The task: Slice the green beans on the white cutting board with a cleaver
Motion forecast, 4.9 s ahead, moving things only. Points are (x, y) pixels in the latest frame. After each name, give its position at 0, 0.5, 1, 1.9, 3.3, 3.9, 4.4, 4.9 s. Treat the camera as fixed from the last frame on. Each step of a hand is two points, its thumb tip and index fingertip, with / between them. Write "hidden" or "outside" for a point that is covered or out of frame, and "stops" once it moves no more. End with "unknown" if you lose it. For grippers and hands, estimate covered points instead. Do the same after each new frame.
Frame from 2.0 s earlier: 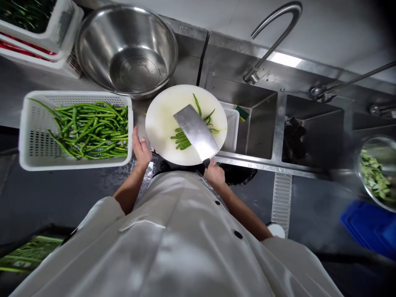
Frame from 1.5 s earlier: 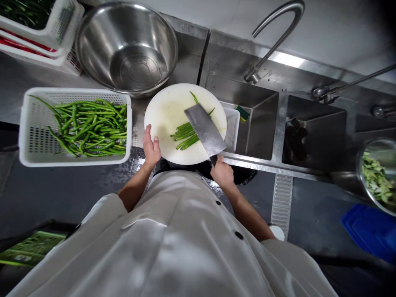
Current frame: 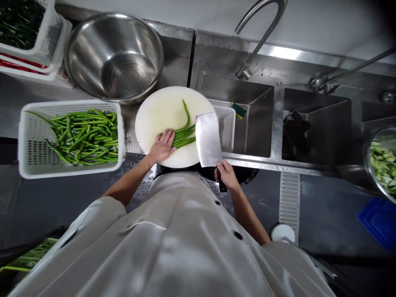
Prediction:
steel cleaver: (209, 142) (184, 144) (186, 147) (183, 147) (195, 143) (191, 141) (190, 146) (183, 141)
bunch of green beans: (183, 136) (168, 138) (168, 139) (168, 142) (177, 137) (177, 137) (177, 139) (175, 136)
left hand: (178, 145)/(176, 132) (172, 147)/(165, 133) (172, 147)/(167, 134) (172, 146)/(168, 133) (181, 145)/(175, 132) stops
right hand: (216, 160)/(217, 166) (193, 162)/(196, 165) (194, 162)/(194, 164) (188, 162)/(190, 165) (204, 162)/(205, 165) (199, 160)/(203, 161) (197, 162)/(200, 163) (193, 162)/(197, 163)

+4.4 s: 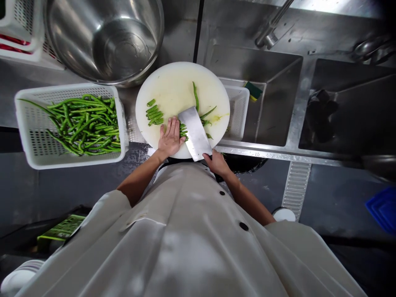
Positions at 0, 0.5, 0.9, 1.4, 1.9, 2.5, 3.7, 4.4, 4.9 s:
steel cleaver: (196, 134) (188, 130) (184, 124) (225, 127) (215, 133) (202, 128) hidden (222, 121) (341, 146)
bunch of green beans: (182, 130) (179, 126) (179, 127) (178, 121) (175, 121) (166, 119) (175, 121) (164, 121) (163, 120)
left hand: (186, 135)/(179, 120) (184, 134)/(176, 119) (182, 133)/(173, 118) (187, 129)/(189, 120) (196, 133)/(196, 129) (190, 133)/(190, 129) (234, 148)/(235, 146) (176, 141)/(176, 134) (180, 137)/(182, 133)
right hand: (203, 153)/(206, 153) (199, 153)/(203, 153) (190, 146)/(197, 146) (225, 158)/(225, 157) (222, 165)/(223, 165) (211, 159)/(211, 158) unknown

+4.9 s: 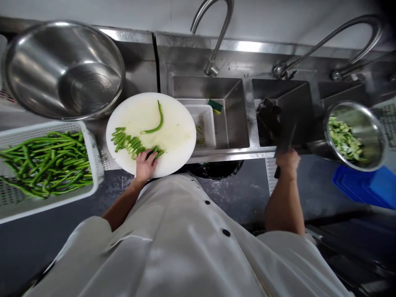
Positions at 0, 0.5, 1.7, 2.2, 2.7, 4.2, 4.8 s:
steel cleaver: (286, 140) (306, 125) (195, 148) (183, 147) (184, 148) (175, 146) (166, 144)
left hand: (157, 157)/(159, 153) (164, 145)/(163, 140) (165, 157)/(164, 155) (165, 154)/(163, 150) (165, 152)/(165, 144) (161, 151)/(162, 140) (157, 148)/(155, 138)
right hand: (284, 151)/(281, 151) (292, 146)/(299, 152) (202, 166)/(206, 168) (194, 163)/(198, 163) (197, 163)/(200, 164) (188, 161)/(192, 162) (176, 163)/(179, 161)

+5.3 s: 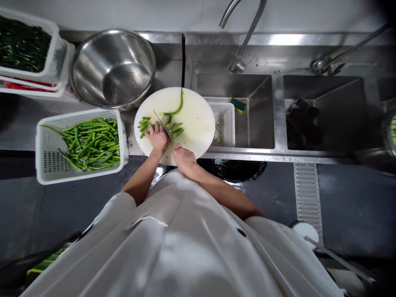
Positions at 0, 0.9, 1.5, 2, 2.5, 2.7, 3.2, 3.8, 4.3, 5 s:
steel cleaver: (165, 129) (201, 143) (201, 141) (199, 141) (195, 140) (191, 136) (215, 133) (177, 139) (225, 135) (211, 136)
bunch of green beans: (161, 129) (160, 133) (159, 133) (159, 133) (159, 132) (158, 132) (168, 133) (170, 128) (224, 111) (219, 117)
long curved green bean: (180, 106) (180, 106) (180, 106) (180, 106) (180, 106) (180, 106) (180, 106) (180, 106) (180, 106) (182, 119)
left hand: (164, 132)/(164, 125) (183, 140)/(184, 138) (184, 141)/(186, 138) (184, 140)/(186, 139) (184, 139)/(186, 139) (183, 138)/(185, 137) (152, 118)/(152, 115) (181, 134)/(171, 122) (232, 117)/(227, 106) (169, 133)/(172, 132)
right hand: (179, 152)/(177, 151) (209, 161)/(212, 162) (209, 158)/(211, 160) (208, 156)/(209, 158) (204, 156)/(207, 159) (197, 152)/(199, 153) (216, 153)/(219, 155) (179, 154)/(180, 155) (224, 149)/(230, 153) (226, 157)/(225, 157)

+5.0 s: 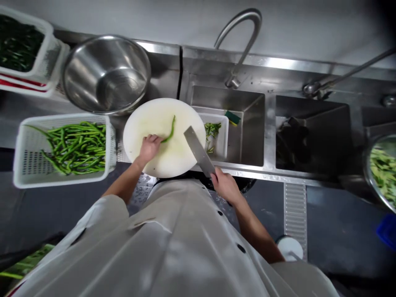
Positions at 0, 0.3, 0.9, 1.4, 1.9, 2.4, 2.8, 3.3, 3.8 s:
steel cleaver: (199, 152) (166, 142) (169, 158) (155, 151) (154, 150) (203, 143) (156, 165) (208, 137) (170, 162)
long curved green bean: (171, 133) (173, 138) (170, 142) (175, 134) (175, 134) (177, 130) (150, 103) (165, 154) (161, 153)
left hand: (158, 143)/(162, 142) (156, 153)/(163, 152) (156, 155)/(161, 155) (156, 155)/(162, 155) (157, 155)/(161, 157) (176, 139)/(176, 133) (144, 108)/(146, 108) (159, 150)/(164, 150) (155, 149)/(160, 151)
right hand: (212, 175)/(212, 174) (186, 159)/(184, 157) (185, 180)/(187, 178) (173, 172)/(174, 169) (172, 171)/(174, 168) (207, 174)/(211, 179) (177, 181)/(177, 181) (212, 161)/(213, 159) (183, 183)/(184, 180)

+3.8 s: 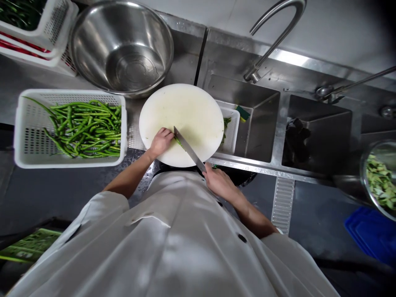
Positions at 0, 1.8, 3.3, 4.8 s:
steel cleaver: (189, 150) (216, 135) (194, 140) (177, 137)
straight green bean: hidden (136, 110) (165, 128) (163, 131)
left hand: (171, 136)/(175, 139) (134, 115)/(131, 114) (177, 139)/(182, 138) (167, 137)/(171, 138)
right hand: (203, 172)/(203, 169) (218, 157)/(224, 162) (215, 156)/(214, 155) (190, 159)/(191, 158)

